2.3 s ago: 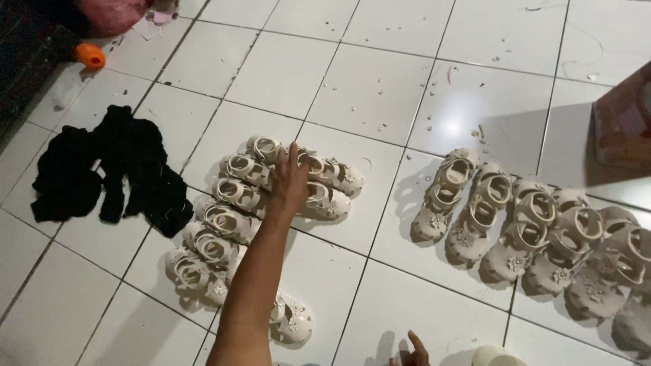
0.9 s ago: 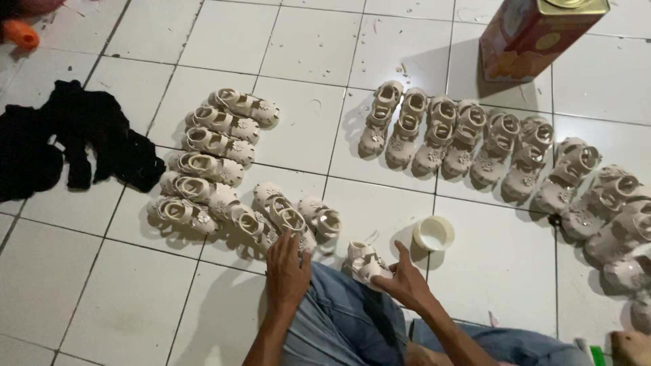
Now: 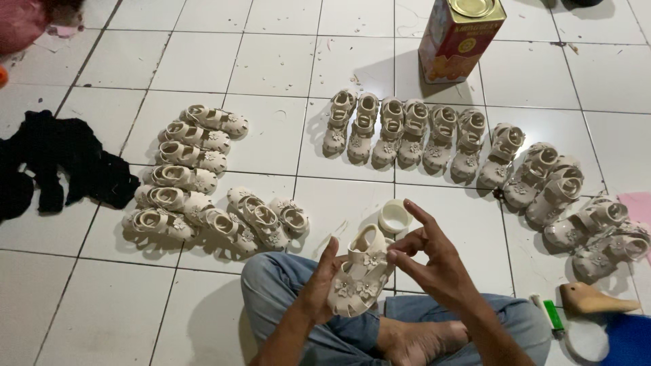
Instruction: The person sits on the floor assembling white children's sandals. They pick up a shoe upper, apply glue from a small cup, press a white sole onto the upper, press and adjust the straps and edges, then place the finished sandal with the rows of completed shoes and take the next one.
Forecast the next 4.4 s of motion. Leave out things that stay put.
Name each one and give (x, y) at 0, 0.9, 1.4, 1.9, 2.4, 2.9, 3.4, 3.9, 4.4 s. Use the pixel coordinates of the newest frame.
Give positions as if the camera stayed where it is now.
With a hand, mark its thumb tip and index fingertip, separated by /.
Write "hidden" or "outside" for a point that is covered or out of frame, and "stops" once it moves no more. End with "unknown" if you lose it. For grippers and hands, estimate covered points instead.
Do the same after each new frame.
white child's sandal with flowers: (361, 272) (391, 283) (405, 260) (404, 260) (408, 265) (413, 268) (428, 280) (412, 259) (406, 260)
left hand: (330, 237)/(375, 257) (376, 271)/(371, 256) (400, 255)/(394, 270) (395, 245)/(396, 259) (404, 259)/(401, 266) (415, 275)/(409, 273) (418, 295)/(417, 275) (413, 285)/(384, 234) (409, 297)/(394, 241)
right hand: (391, 257)/(407, 203) (415, 276)/(442, 235) (406, 277)/(427, 252) (405, 320)/(421, 304) (428, 293)/(454, 259) (427, 280)/(452, 264) (458, 266)/(445, 233) (444, 253)/(457, 225) (437, 263)/(464, 219)

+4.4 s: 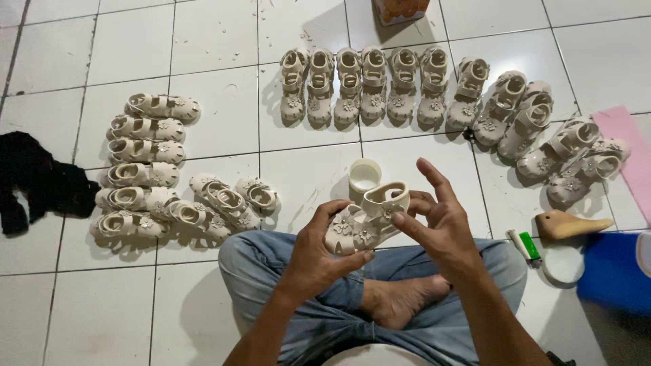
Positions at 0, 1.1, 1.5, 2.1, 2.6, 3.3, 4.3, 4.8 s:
white child's sandal with flowers: (366, 220) (377, 214) (379, 241) (329, 251) (328, 236) (353, 253) (354, 269) (355, 274)
left hand: (371, 256)/(350, 202) (374, 225)/(369, 222) (369, 239)/(368, 238) (321, 245)/(322, 247) (322, 231)/(324, 232) (350, 250)/(352, 252) (345, 265)/(350, 264) (350, 266)/(357, 267)
right hand: (398, 218)/(423, 166) (395, 218)/(434, 169) (377, 264)/(389, 191) (350, 205)/(359, 183) (367, 203)/(374, 200) (385, 251)/(362, 240) (393, 276)/(373, 264) (392, 278)/(368, 270)

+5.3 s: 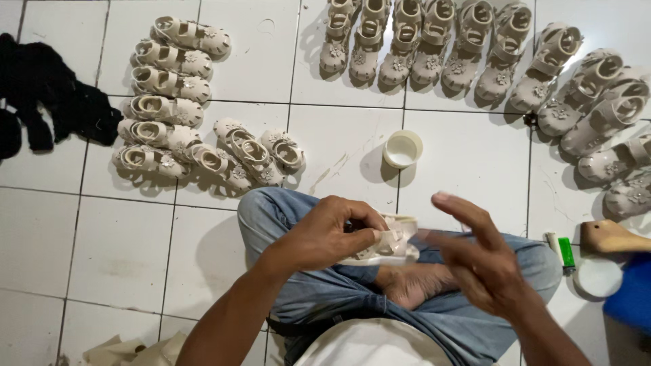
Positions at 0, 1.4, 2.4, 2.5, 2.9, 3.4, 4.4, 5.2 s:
white child's sandal with flowers: (384, 242) (388, 221) (396, 213) (398, 209) (379, 202) (328, 187) (349, 169) (377, 188)
left hand: (378, 237)/(382, 234) (394, 229)/(400, 210) (376, 246)/(385, 185) (365, 228)/(360, 163) (355, 177)/(364, 170) (297, 164)/(318, 162) (315, 145)/(339, 144) (353, 165)/(364, 154)
right hand: (441, 251)/(426, 228) (422, 229)/(446, 185) (428, 217)/(448, 168) (431, 211)/(461, 166) (405, 234)/(452, 210) (394, 170)/(405, 127) (415, 217)/(412, 196) (406, 237)/(406, 230)

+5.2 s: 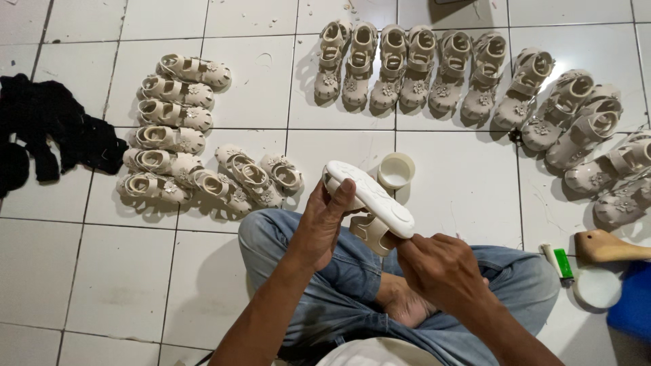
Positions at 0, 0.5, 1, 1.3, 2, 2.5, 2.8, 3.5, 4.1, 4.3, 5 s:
white child's sandal with flowers: (370, 205) (373, 208) (359, 202) (339, 199) (347, 191) (371, 204) (374, 205) (379, 208) (375, 201) (383, 214) (394, 218)
left hand: (346, 184)/(357, 174) (353, 186)/(362, 177) (332, 181)/(344, 176) (310, 181)/(326, 178) (317, 174)/(335, 174) (349, 181)/(359, 175) (354, 186)/(363, 177) (359, 186)/(368, 180) (333, 175)/(355, 177) (342, 204)/(348, 189) (388, 264)/(368, 191)
right hand: (401, 253)/(401, 246) (405, 257)/(398, 242) (435, 245)/(431, 218) (384, 188)/(400, 164) (410, 218)/(410, 210) (402, 253)/(406, 243) (406, 252)/(397, 235) (414, 253)/(399, 237) (384, 240)/(398, 213) (410, 202)/(425, 162) (419, 192)/(424, 164)

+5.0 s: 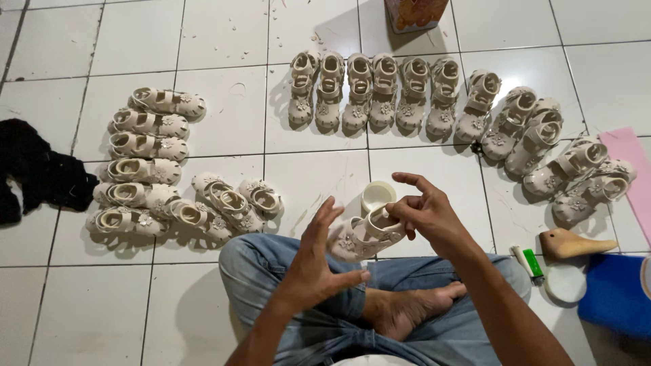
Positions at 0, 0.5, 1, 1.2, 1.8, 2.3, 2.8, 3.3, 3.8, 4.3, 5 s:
white child's sandal with flowers: (370, 233) (347, 225) (337, 222) (344, 228) (352, 234) (337, 227) (305, 164) (314, 162) stops
white child's sandal with flowers: (260, 196) (260, 196) (260, 196) (260, 196) (260, 196) (260, 196) (260, 196) (260, 196) (353, 244) (366, 237) (370, 256)
left hand: (367, 278)/(342, 209) (348, 248)/(338, 225) (342, 242)/(330, 223) (348, 252)/(336, 228) (357, 260)/(344, 232) (340, 249)/(330, 229) (327, 170)/(278, 160) (289, 191)/(268, 192) (301, 216)/(329, 239) (353, 243)/(351, 205) (359, 248)/(366, 229)
right hand: (391, 206)/(394, 180) (416, 208)/(422, 191) (411, 246)/(425, 216) (393, 252)/(405, 219) (390, 239)/(399, 211) (425, 219)/(454, 190) (440, 231)/(460, 210) (443, 233)/(462, 213) (408, 222)/(411, 187) (414, 235)/(409, 204) (388, 257)/(418, 203)

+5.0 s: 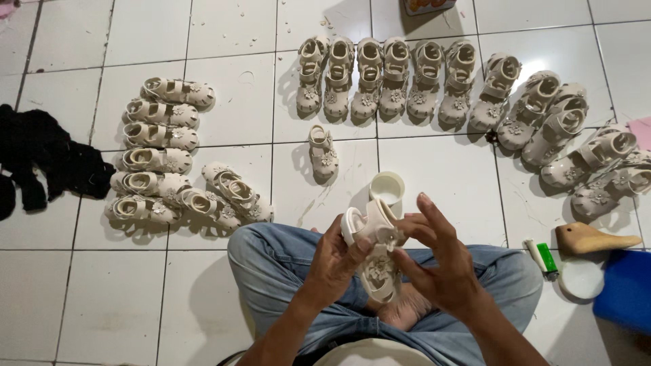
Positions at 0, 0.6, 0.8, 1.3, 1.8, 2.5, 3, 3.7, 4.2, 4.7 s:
white child's sandal with flowers: (373, 249) (381, 241) (378, 237) (380, 230) (387, 211) (387, 202) (373, 239) (338, 253) (352, 267) (352, 281)
left hand: (364, 240)/(373, 220) (384, 243)/(377, 213) (382, 234)/(372, 208) (368, 221)/(366, 197) (386, 229)/(367, 201) (389, 214)/(384, 212) (368, 225)/(367, 225) (335, 229)/(334, 229) (363, 240)/(360, 241) (365, 249)/(366, 245)
right hand: (394, 249)/(425, 196) (399, 224)/(419, 182) (399, 221)/(418, 182) (403, 219)/(417, 174) (403, 210)/(424, 168) (398, 209)/(418, 171) (402, 199)/(409, 177) (381, 212)/(397, 207) (400, 250)/(370, 234) (399, 254)/(374, 245)

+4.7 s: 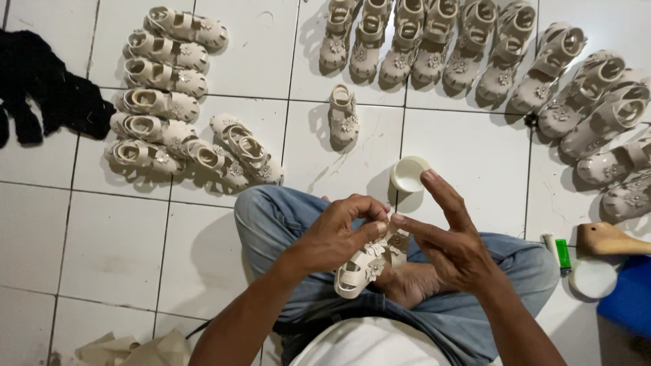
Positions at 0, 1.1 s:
left hand: (385, 227)/(386, 222) (387, 233)/(384, 236)
right hand: (420, 236)/(397, 224) (411, 249)/(392, 236)

